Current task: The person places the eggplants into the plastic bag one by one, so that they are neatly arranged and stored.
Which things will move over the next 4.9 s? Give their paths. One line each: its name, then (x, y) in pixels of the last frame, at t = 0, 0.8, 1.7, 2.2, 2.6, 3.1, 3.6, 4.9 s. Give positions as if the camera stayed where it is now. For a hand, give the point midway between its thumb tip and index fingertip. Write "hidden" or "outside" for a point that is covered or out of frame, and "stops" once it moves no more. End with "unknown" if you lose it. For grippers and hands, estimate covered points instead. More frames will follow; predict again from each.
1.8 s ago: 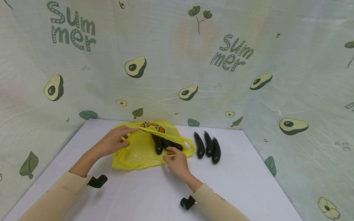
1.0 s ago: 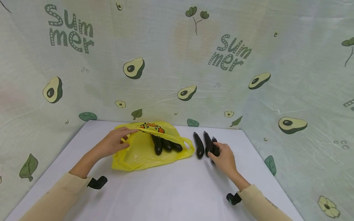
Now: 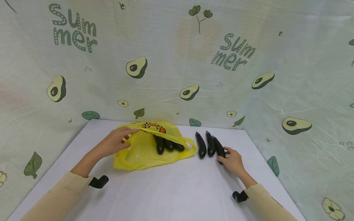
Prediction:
dark purple eggplant: (220, 149) (220, 147) (194, 152) (177, 156) (167, 155) (158, 152) (155, 150) (152, 148)
right hand: (223, 154) (226, 154) (201, 159) (182, 165) (172, 162) (161, 160) (156, 157) (154, 156)

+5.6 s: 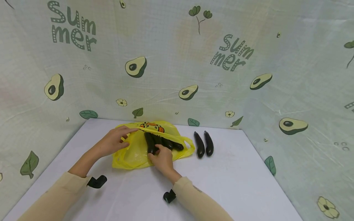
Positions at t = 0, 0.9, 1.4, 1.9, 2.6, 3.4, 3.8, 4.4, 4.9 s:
right hand: (152, 151) (151, 151) (161, 155) (194, 151) (214, 147) (213, 147) (215, 148) (217, 147) (210, 148)

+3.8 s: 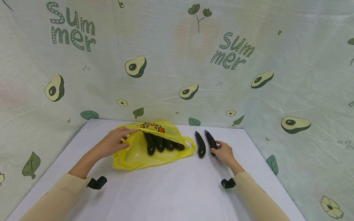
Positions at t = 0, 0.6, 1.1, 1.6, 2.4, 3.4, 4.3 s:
dark purple eggplant: (212, 142) (213, 141) (206, 141) (191, 143) (164, 154) (148, 151) (145, 151)
right hand: (216, 147) (218, 146) (211, 148) (196, 151) (168, 161) (150, 157) (147, 157)

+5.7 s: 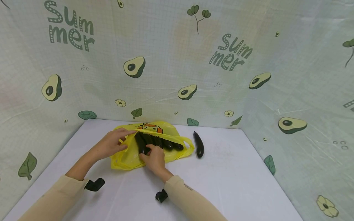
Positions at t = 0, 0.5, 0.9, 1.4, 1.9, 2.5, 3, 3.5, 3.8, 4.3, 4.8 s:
dark purple eggplant: (199, 144) (199, 144) (199, 144) (199, 144) (200, 144) (200, 143) (201, 143) (204, 144) (203, 143) (194, 145) (177, 153)
right hand: (142, 152) (144, 154) (165, 155) (196, 146) (202, 146) (203, 147) (205, 148) (208, 149) (208, 149) (200, 152) (180, 160)

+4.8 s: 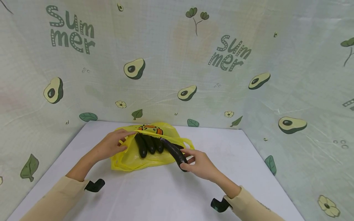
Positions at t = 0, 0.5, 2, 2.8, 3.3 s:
dark purple eggplant: (176, 153) (157, 157) (136, 156) (134, 154) (133, 151)
right hand: (180, 161) (161, 163) (137, 161) (135, 162) (134, 158)

